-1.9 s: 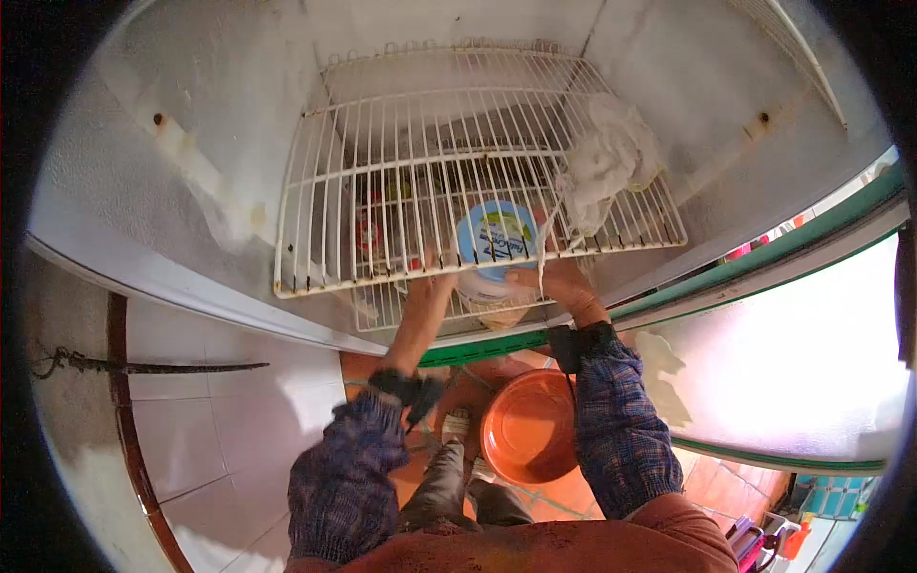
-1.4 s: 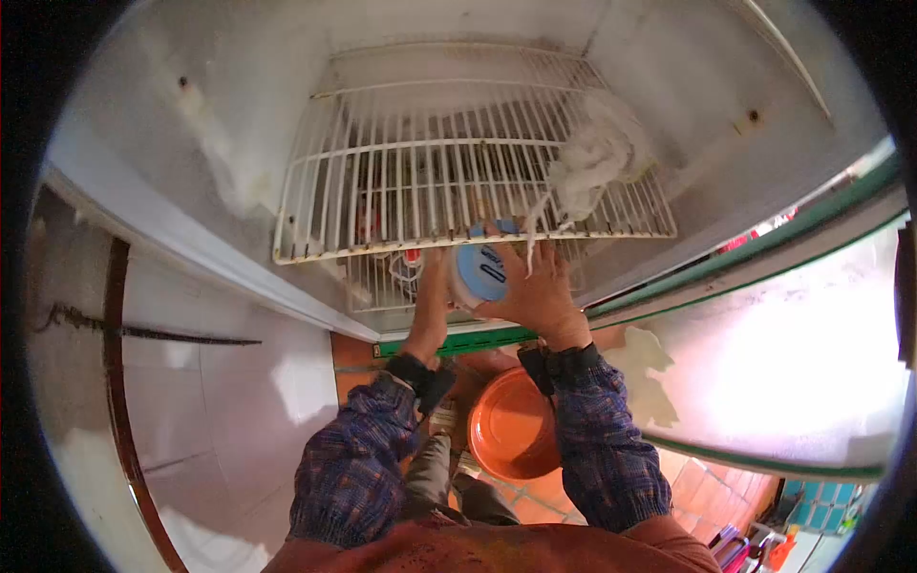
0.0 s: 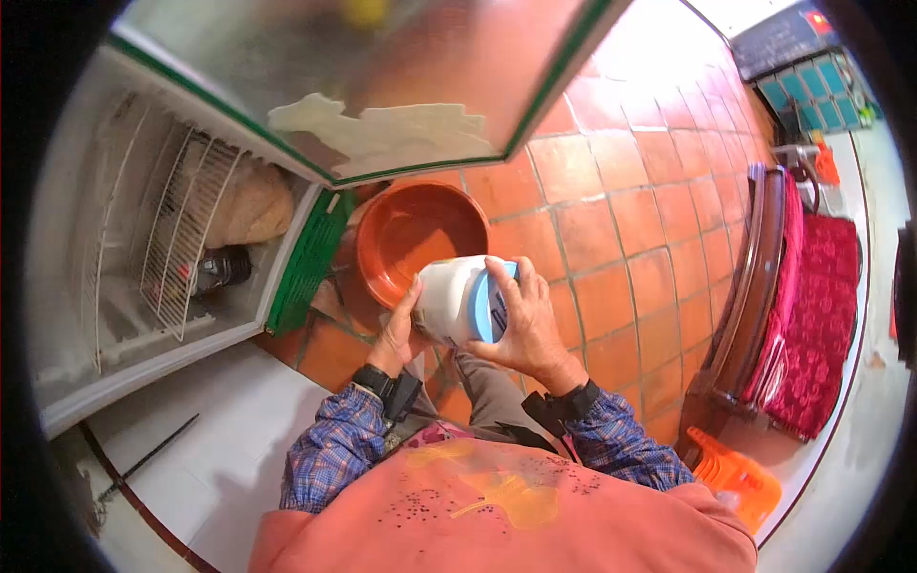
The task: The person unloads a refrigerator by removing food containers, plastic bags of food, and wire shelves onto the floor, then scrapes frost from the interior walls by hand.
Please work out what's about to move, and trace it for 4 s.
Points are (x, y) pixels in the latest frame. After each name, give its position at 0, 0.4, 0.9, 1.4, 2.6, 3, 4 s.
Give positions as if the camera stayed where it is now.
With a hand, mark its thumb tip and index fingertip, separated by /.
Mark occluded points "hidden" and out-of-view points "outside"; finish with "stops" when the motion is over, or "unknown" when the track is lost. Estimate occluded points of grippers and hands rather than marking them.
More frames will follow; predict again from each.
white canister with blue lid: (464, 299) (527, 298) (528, 304) (553, 331) (592, 353) hidden hidden
orange plastic basin: (421, 241) (421, 241) (421, 241) (421, 241) (421, 241) (483, 259) (585, 270)
left hand: (415, 274)/(448, 277) (487, 259)/(504, 266) (493, 262)/(507, 273) (480, 321)/(477, 325) (493, 387)/(482, 370) (516, 388)/(501, 377) (433, 350)/(422, 352)
right hand: (478, 339)/(494, 257) (530, 340)/(581, 267) (538, 326)/(586, 280) (554, 341)/(590, 322) (506, 294)/(515, 288) (539, 296)/(538, 297) (535, 250)/(529, 243)

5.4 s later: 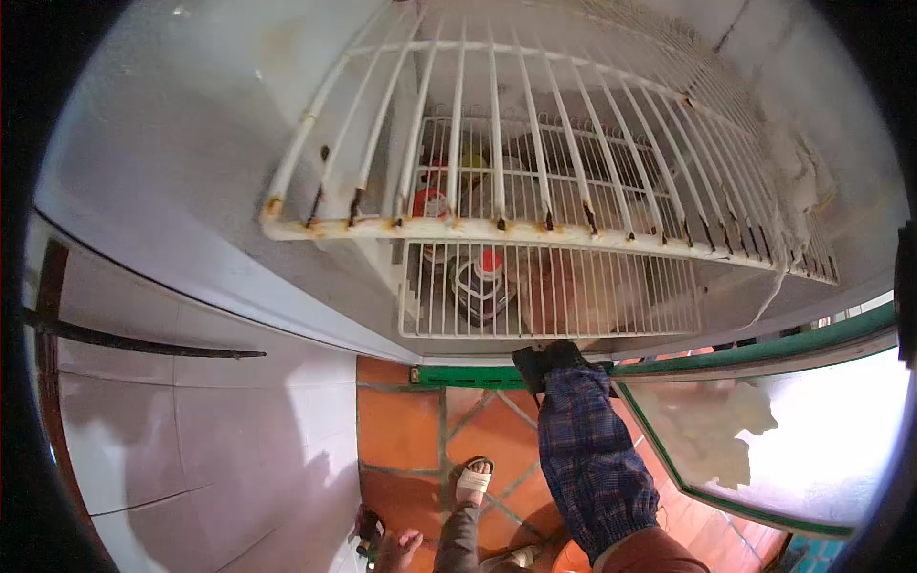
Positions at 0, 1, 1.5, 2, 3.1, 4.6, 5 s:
red-capped plastic jug of dark liquid: (484, 284) (487, 294) (468, 383) (441, 489) (396, 516) (372, 523) (372, 523)
clear zip bag of dried food: (504, 195) (527, 205) (507, 224) (499, 237) (533, 396) outside outside
left hand: (416, 532)/(415, 531) (472, 293)/(488, 287) (479, 411)/(484, 407) (439, 518)/(447, 516) (387, 532)/(389, 530) outside/(431, 562) outside/(537, 569)
right hand: (541, 274)/(548, 258) (556, 272)/(562, 256) (542, 269)/(549, 252) (520, 267)/(525, 248) (585, 403)/(576, 389) outside/(532, 549) outside/(590, 560)

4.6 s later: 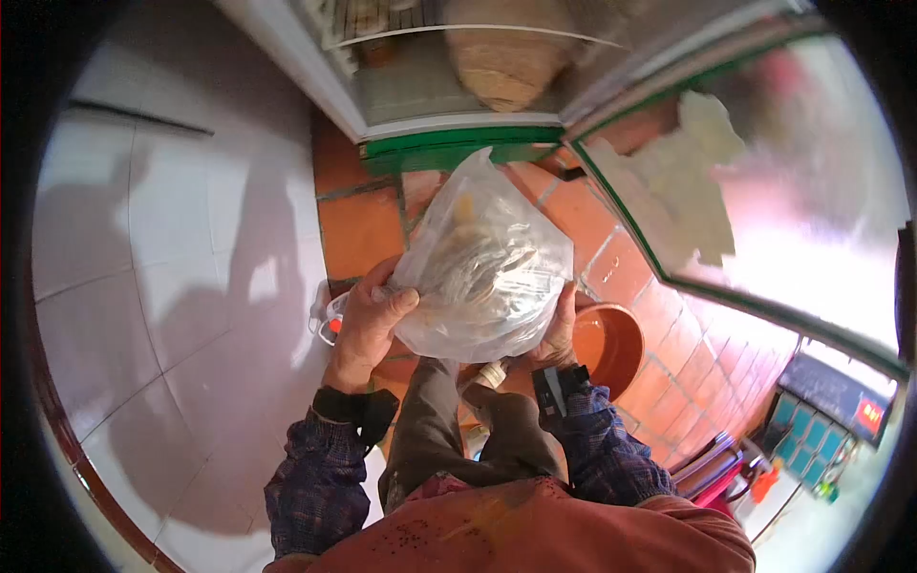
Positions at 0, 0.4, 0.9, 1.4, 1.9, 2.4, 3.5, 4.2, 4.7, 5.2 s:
clear zip bag of dried food: (483, 269) (580, 296) (618, 331) (646, 335) (629, 350) (611, 403) (630, 545) (646, 551) (653, 550) (675, 530)
left hand: (411, 289)/(417, 255) (549, 304)/(541, 270) (619, 308)/(622, 285) unknown
right hand: (574, 277)/(529, 255) (625, 320)/(597, 292) (635, 374)/(628, 351) (607, 383)/(647, 362) (614, 375)/(641, 362) (615, 416)/(625, 405) (614, 559)/(618, 549) (633, 566)/(630, 557) (642, 563)/(642, 554) (655, 548)/(656, 535)

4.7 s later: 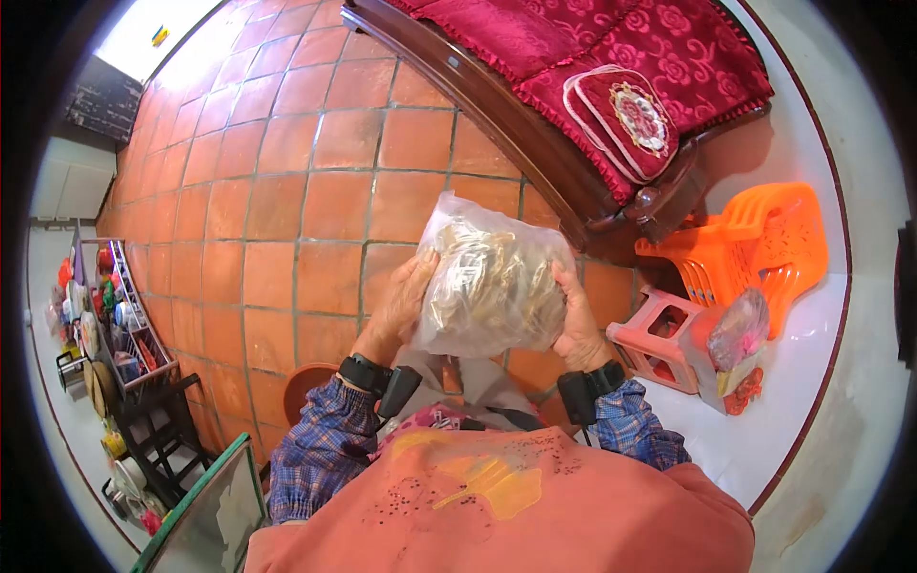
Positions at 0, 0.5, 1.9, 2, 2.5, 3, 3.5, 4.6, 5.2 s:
clear zip bag of dried food: (491, 281) (414, 233) (288, 266) (288, 276) (282, 317) (194, 359) (162, 375) (124, 318) (127, 331)
left hand: (444, 268)/(456, 255) (349, 229)/(375, 219) (282, 274)/(317, 251) (272, 291)/(289, 270) (274, 349)/(280, 320) (211, 376)/(211, 353) (188, 398)/(186, 375) (167, 343)/(170, 328) (170, 361)/(173, 343)
right hand: (554, 265)/(531, 259) (502, 214)/(473, 213) (324, 276)/(299, 236) (329, 315)/(301, 311) (337, 333)/(303, 346) (221, 354)/(166, 357) (124, 307)/(127, 302) (70, 273)/(76, 271) (75, 290)/(77, 288)

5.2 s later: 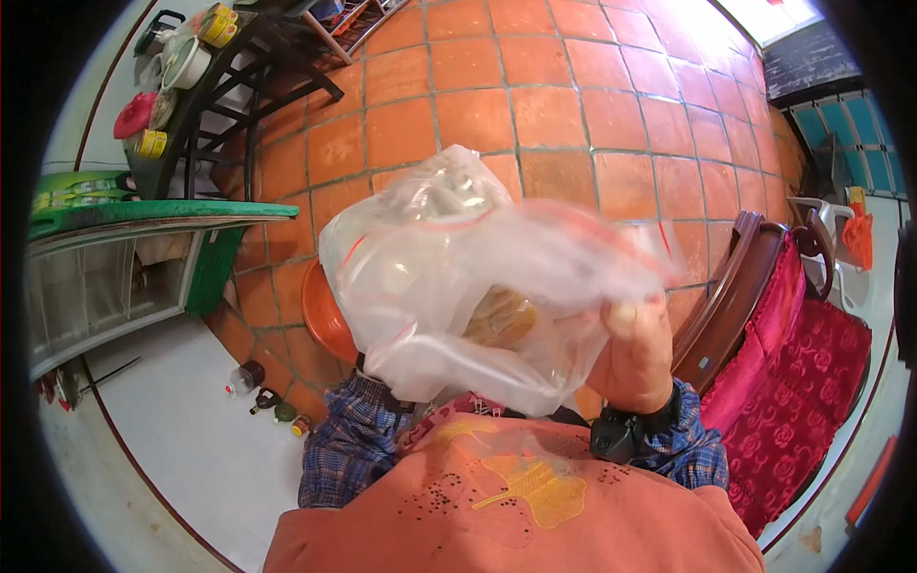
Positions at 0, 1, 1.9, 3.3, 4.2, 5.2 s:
clear zip bag of dried food: (458, 284) (447, 276) (493, 276) (228, 54) outside outside
left hand: (408, 286)/(429, 263) (480, 298)/(468, 252) (438, 270)/(456, 261) (228, 234)/(253, 225) (236, 155)/(247, 151) (323, 227)/(340, 229)
right hand: (600, 309)/(588, 244) (497, 376)/(472, 283) (568, 266)/(532, 252) (303, 18)/(299, 33) outside (314, 50)/(316, 49)

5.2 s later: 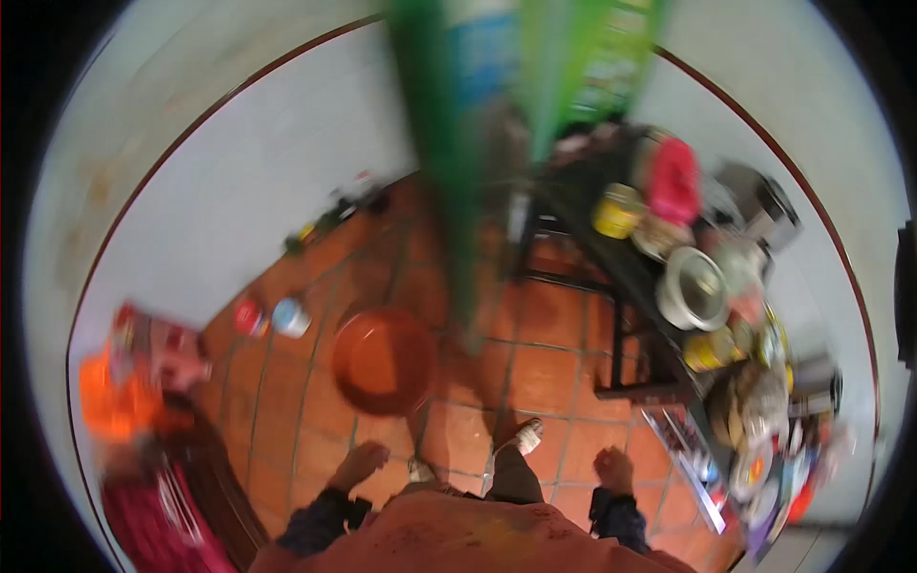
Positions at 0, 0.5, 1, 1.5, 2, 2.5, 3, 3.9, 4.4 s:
left hand: (385, 451)/(383, 457) (286, 492)/(294, 495) (287, 485)/(293, 492) (203, 405)/(205, 412) (214, 391)/(213, 400) (241, 288)/(239, 297) (266, 241)/(265, 248) (405, 28)/(411, 29) (431, 13)/(440, 18)
right hand: (611, 446)/(610, 449) (476, 455)/(486, 460) (401, 380)/(403, 387) (289, 387)/(295, 389) (302, 424)/(305, 431) (344, 389)/(350, 397) (342, 243)/(348, 248) (424, 22)/(432, 20) (449, 0)/outside

